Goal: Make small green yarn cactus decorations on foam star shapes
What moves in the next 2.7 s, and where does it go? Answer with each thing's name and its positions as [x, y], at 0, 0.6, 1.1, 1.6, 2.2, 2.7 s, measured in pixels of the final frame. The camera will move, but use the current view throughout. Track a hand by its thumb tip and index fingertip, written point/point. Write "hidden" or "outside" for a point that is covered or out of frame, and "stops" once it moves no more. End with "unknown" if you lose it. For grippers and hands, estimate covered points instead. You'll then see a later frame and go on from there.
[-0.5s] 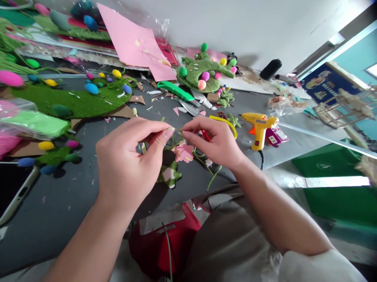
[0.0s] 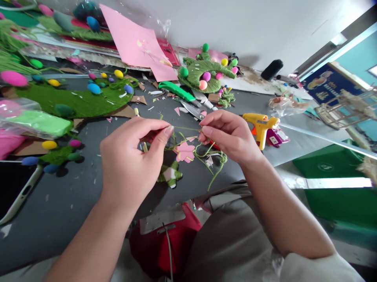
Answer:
green yarn strand: [187, 128] [242, 111] [293, 94] [187, 151] [192, 149] [175, 141]
left hand: [168, 128]/[171, 128] [144, 130]/[138, 106] [161, 163]/[167, 147] [191, 158]/[193, 144] [184, 151]/[189, 153] [166, 140]/[173, 136]
right hand: [204, 131]/[204, 126] [235, 118]/[237, 100] [316, 78]/[307, 84] [191, 154]/[187, 150] [204, 151]/[201, 150] [258, 136]/[270, 148]

